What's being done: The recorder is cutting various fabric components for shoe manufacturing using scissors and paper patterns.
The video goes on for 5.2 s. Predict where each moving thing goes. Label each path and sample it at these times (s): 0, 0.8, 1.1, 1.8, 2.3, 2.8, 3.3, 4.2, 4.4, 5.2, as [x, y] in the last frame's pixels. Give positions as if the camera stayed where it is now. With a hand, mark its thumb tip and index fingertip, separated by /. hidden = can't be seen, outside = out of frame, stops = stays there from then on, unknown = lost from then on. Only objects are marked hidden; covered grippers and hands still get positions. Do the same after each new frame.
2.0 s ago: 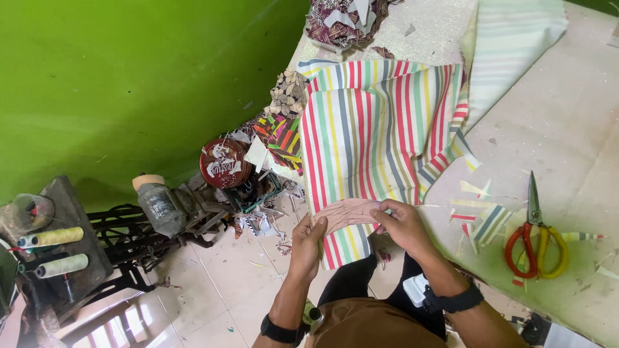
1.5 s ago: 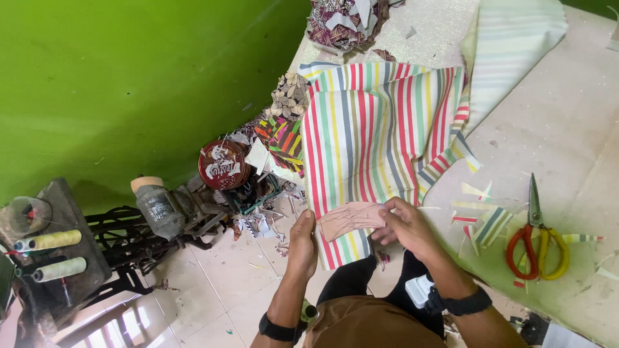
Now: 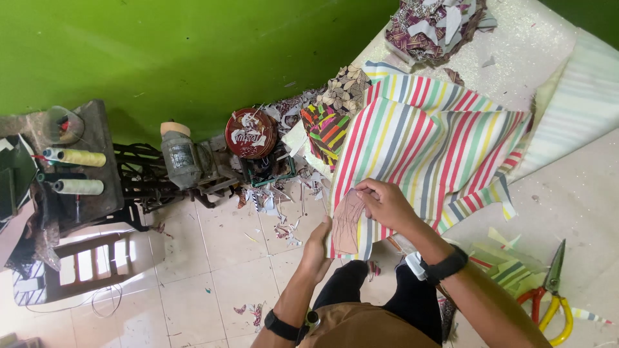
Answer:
pink paper pattern: [347, 221] [351, 222] [351, 225] [347, 237] [351, 248] [359, 258] [356, 259] [354, 265] stops
large striped fabric: [421, 155] [424, 152] [421, 155] [409, 168] [413, 176] [410, 185] [404, 187] [400, 183] [401, 181] [407, 178]
red and yellow scissors: [550, 292] [550, 292] [550, 292] [550, 292] [557, 305] [577, 323] outside outside outside [397, 344]
left hand: [327, 218]/[345, 216] [348, 230]/[333, 200] [348, 240]/[355, 216] [344, 253]/[350, 221] [352, 265]/[350, 228] [360, 279]/[354, 237] [365, 283]/[351, 238] [359, 289]/[353, 244] stops
right hand: [358, 194]/[355, 192] [359, 198]/[357, 193] [369, 202]/[368, 193] [552, 328]/[556, 327] [517, 312]/[541, 310] [538, 313]/[546, 308] outside outside/[376, 334] outside/[378, 341] [402, 338]/[391, 340]

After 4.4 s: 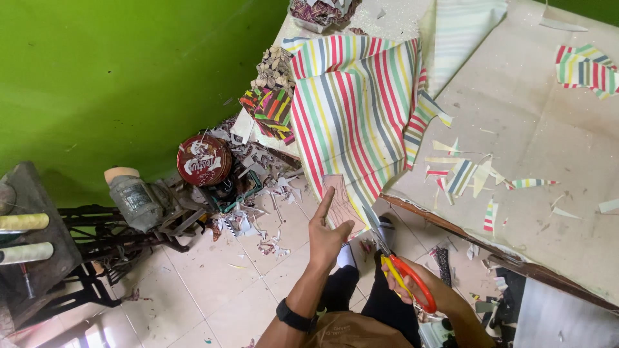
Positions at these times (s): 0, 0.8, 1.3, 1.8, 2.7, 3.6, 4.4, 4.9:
red and yellow scissors: [389, 255] [396, 250] [388, 243] [382, 236] [380, 234] stops
left hand: [351, 222]/[333, 187] [353, 224]/[336, 187] [352, 223]/[336, 187] [355, 223]/[337, 187] [357, 228]/[340, 191] stops
right hand: [411, 274]/[382, 269] [404, 262]/[395, 270] [393, 260]/[388, 265] [386, 255]/[380, 263] [378, 252]/[370, 258] [373, 251]/[364, 260] [370, 251]/[360, 258] [376, 247]/[362, 257]

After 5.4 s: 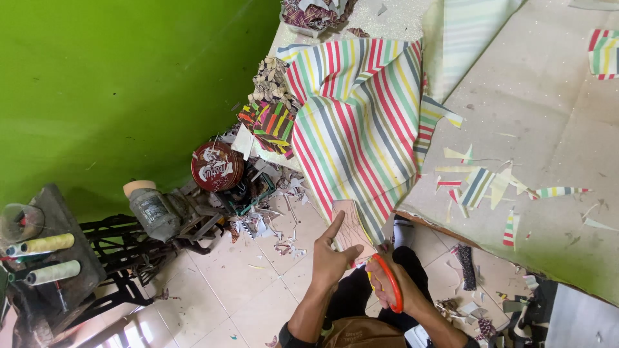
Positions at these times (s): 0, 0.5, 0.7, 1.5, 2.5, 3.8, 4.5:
pink paper pattern: [351, 231] [351, 232] [351, 234] [352, 239] [351, 238] [362, 230] [364, 229]
large striped fabric: [358, 121] [360, 120] [360, 121] [357, 121] [354, 123] [359, 101] [357, 96]
red and yellow scissors: [374, 256] [375, 255] [374, 256] [373, 256] [379, 249] [401, 191] [398, 186]
left hand: [361, 249]/[345, 212] [362, 251]/[346, 213] [362, 253]/[346, 213] [362, 260]/[345, 220] [361, 261]/[348, 220] [374, 249]/[351, 214] [376, 247]/[354, 211]
right hand: [375, 261]/[368, 274] [375, 259]/[366, 272] [375, 265]/[370, 275] [381, 264]/[370, 287] [384, 258]/[380, 267] [422, 186]/[418, 203] [416, 180]/[415, 200]

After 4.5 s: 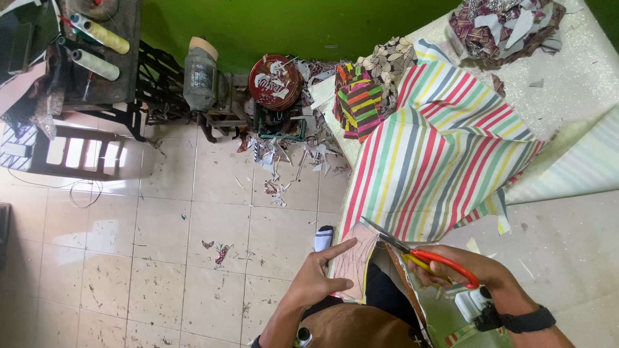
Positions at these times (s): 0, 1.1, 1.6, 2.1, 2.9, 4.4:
red and yellow scissors: [409, 251] [405, 252] [403, 250] [400, 248] [396, 245] [388, 238]
left hand: [350, 287]/[355, 241] [349, 292]/[358, 248] [347, 291]/[357, 247] [349, 294]/[359, 249] [350, 297]/[362, 253] [351, 297]/[364, 254]
right hand: [430, 262]/[411, 272] [433, 267]/[406, 269] [430, 266]/[412, 268] [432, 267]/[407, 268] [426, 267]/[401, 263] [418, 255]/[397, 257]

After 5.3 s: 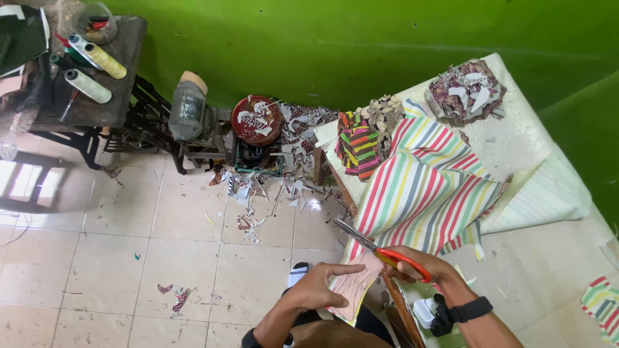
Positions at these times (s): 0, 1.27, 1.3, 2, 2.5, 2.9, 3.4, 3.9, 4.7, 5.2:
pink paper pattern: [355, 283] outside outside outside outside outside outside [513, 345] outside outside
large striped fabric: [426, 184] [400, 175] stops
red and yellow scissors: [377, 251] outside outside outside outside outside outside outside outside outside
left hand: [344, 304]/[363, 270] outside outside outside outside outside [566, 329]/[566, 346] [539, 324]/[535, 347] [537, 316]/[543, 339] [530, 320]/[535, 331]
right hand: [405, 264]/[388, 269] outside outside outside outside outside outside outside outside outside

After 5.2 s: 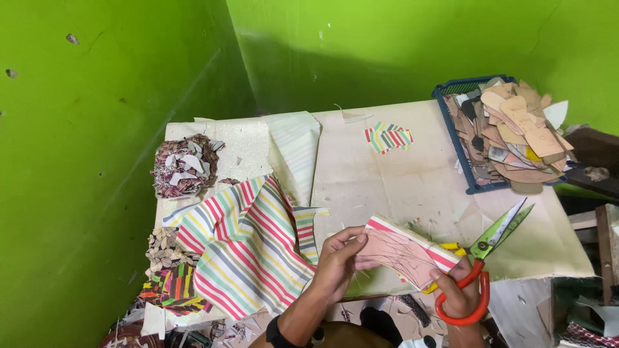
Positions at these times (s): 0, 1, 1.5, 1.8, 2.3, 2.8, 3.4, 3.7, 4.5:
red and yellow scissors: [475, 255] [473, 256] [469, 255] [467, 251] [463, 249] [460, 251] [468, 251] [473, 254] [468, 248]
small striped fabric piece: [408, 247] [397, 249] [396, 243] [394, 242] [393, 242] [393, 242] [398, 246] stops
left hand: [361, 236]/[372, 232] [362, 250]/[361, 235] [362, 246]/[360, 233] [359, 247]/[357, 237] [357, 245]/[354, 237] [359, 248]/[356, 238] [354, 239]/[357, 228] [359, 245]/[363, 248] [360, 243]/[357, 248]
right hand: [437, 275]/[437, 255] [432, 275]/[441, 268] [428, 271]/[439, 265] [427, 268]/[437, 257] [421, 266]/[435, 259] [420, 264]/[434, 257] [428, 265]/[442, 260] [434, 267]/[449, 262] [430, 262]/[447, 258]

